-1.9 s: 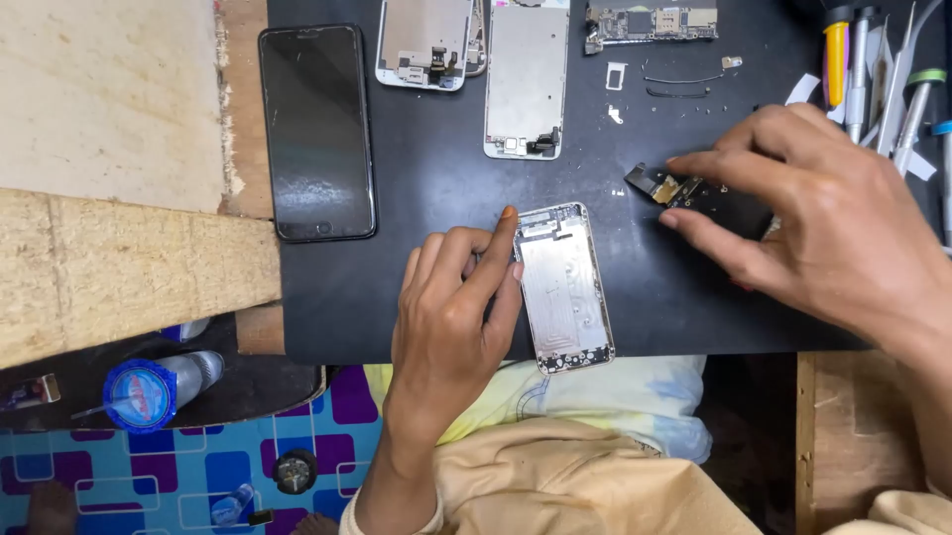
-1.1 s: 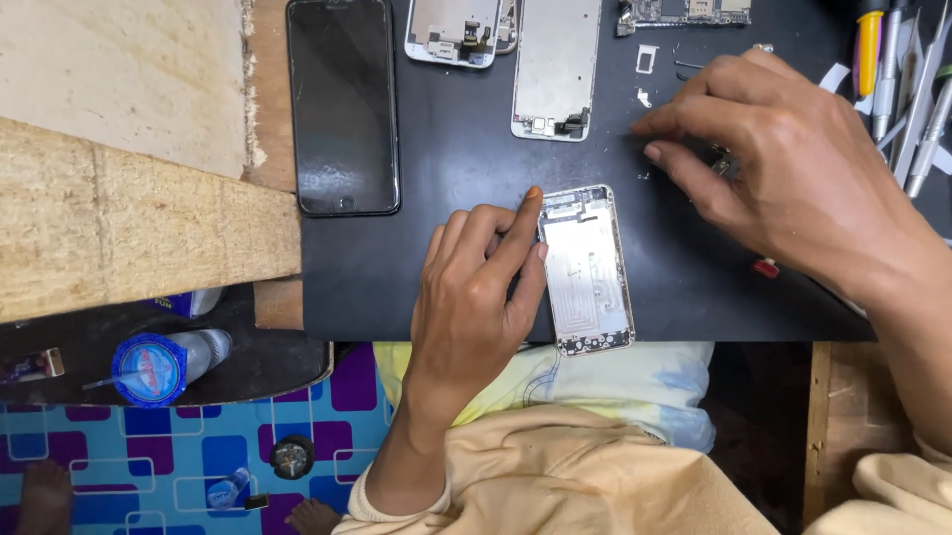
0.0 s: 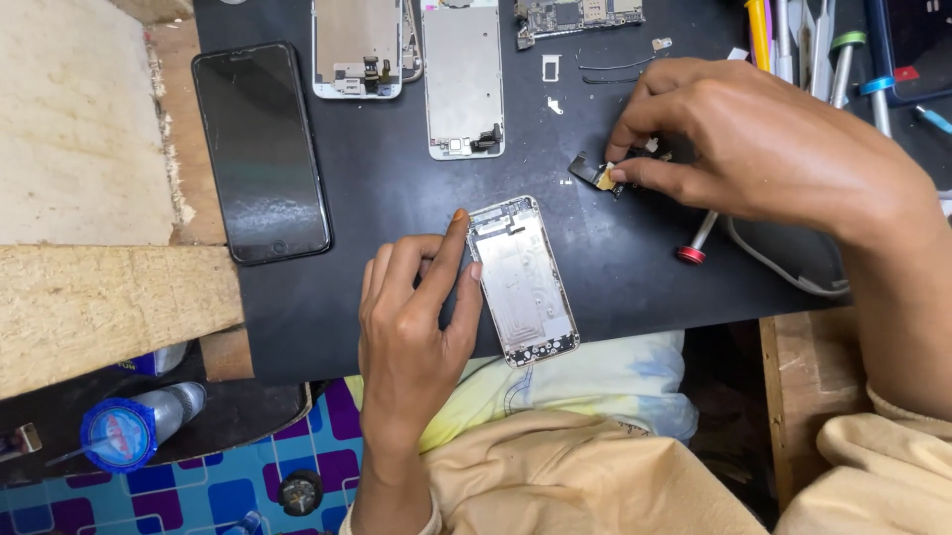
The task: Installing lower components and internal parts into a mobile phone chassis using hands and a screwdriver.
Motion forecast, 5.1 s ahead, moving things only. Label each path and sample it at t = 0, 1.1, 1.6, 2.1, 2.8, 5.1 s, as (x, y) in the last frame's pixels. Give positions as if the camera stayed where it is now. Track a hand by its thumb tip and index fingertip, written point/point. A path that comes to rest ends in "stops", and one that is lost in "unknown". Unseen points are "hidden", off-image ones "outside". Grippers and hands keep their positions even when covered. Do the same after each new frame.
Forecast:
black charging port flex cable: (607, 177) (603, 139) stops
left hand: (468, 266)/(462, 215) (469, 268)/(463, 217) (472, 272)/(463, 220) (465, 371)/(405, 289) (531, 397)/(466, 209) unknown
right hand: (618, 181)/(616, 160) (618, 142)/(610, 136) (622, 130)/(606, 123) (621, 129)/(614, 122) (613, 165)/(611, 138) unknown

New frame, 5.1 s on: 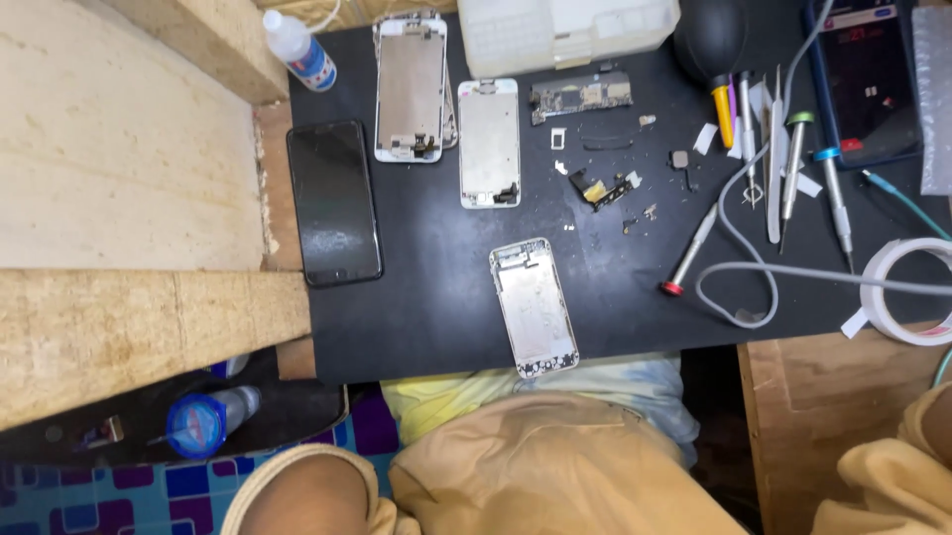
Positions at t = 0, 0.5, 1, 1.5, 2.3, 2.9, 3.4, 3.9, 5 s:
silver phone chassis: (534, 308) (534, 308) (534, 308) (530, 301) (556, 276) (557, 278) (558, 279) stops
black charging port flex cable: (601, 190) (601, 190) (601, 190) (601, 190) (601, 190) (598, 186) (601, 205) (612, 268) (599, 278)

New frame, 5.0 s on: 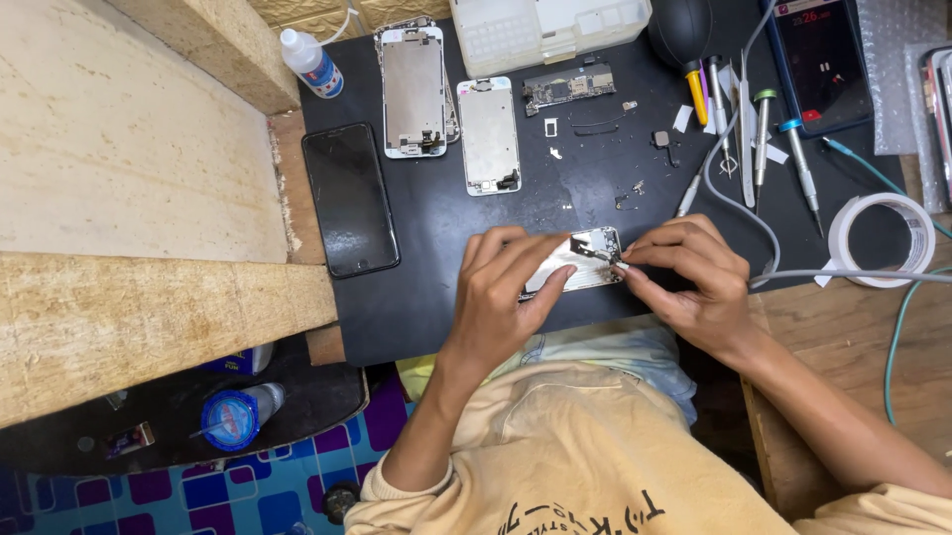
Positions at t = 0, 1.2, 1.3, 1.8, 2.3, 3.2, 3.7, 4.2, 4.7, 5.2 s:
silver phone chassis: (565, 263) (566, 284) (568, 283) (571, 283) (564, 285) stops
black charging port flex cable: (598, 254) (590, 265) (590, 265) (587, 258) (579, 244) (572, 250) (574, 244) stops
left hand: (569, 272)/(568, 243) (568, 282)/(568, 260) (566, 273)/(569, 267) (556, 267)/(567, 267) (550, 250)/(563, 250) (543, 248)/(554, 252) (546, 241)/(556, 244) stops
right hand: (620, 263)/(624, 258) (610, 266)/(612, 262) (610, 268)/(612, 262) (571, 336)/(614, 276) (570, 345)/(604, 270) (588, 256)/(588, 254) (596, 254)/(599, 249) (590, 245)/(591, 243) stops

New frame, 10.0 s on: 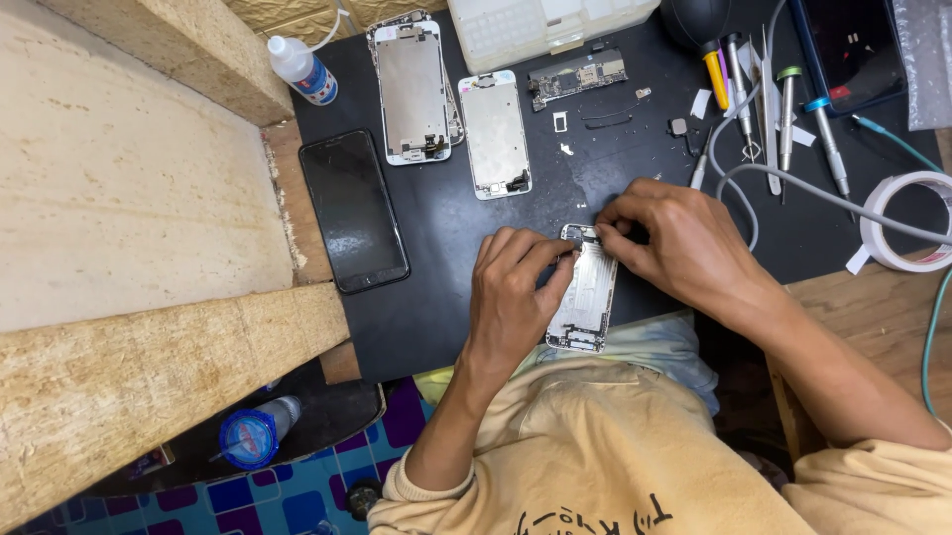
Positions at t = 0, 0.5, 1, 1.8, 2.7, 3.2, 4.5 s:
right hand: (599, 234)/(606, 229) (600, 237)/(602, 232) (600, 236)/(600, 231) (619, 250)/(616, 245) (605, 247)/(610, 242) (605, 249)/(607, 241) (603, 244)/(608, 230)

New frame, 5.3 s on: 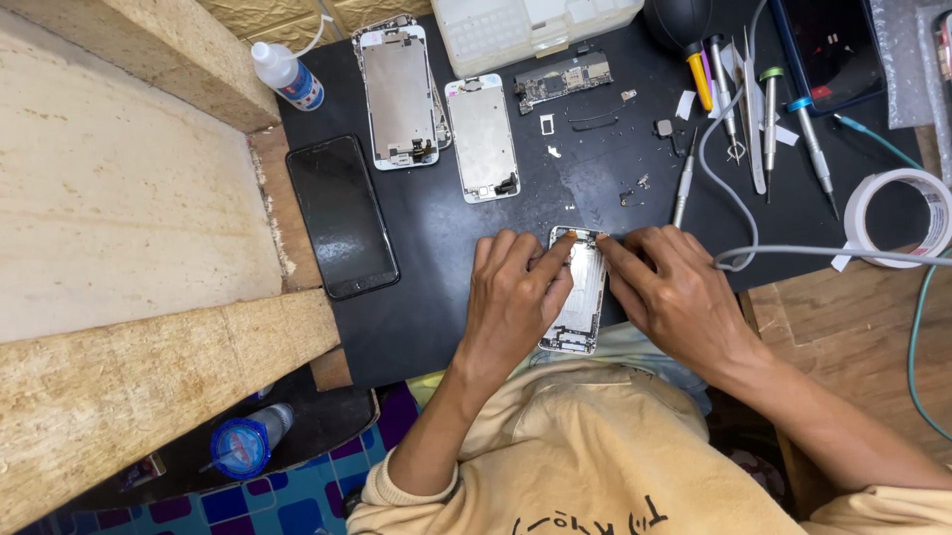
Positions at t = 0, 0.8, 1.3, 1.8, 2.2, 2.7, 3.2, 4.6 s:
red-capped screwdriver: (683, 190) (683, 190) (683, 190) (683, 190) (683, 190) (683, 190) (683, 190) (686, 213)
left hand: (559, 260)/(572, 241) (607, 295)/(571, 243) (611, 321)/(569, 248) (611, 336)/(572, 244) (611, 333)/(571, 244) (616, 336)/(572, 245) (615, 331)/(575, 240) (616, 321)/(579, 232)
right hand: (609, 261)/(602, 248) (607, 277)/(600, 248) (614, 280)/(601, 246) (613, 265)/(607, 246) (614, 268)/(607, 249) (626, 273)/(615, 245) (716, 366)/(703, 367) (721, 224)/(688, 204)

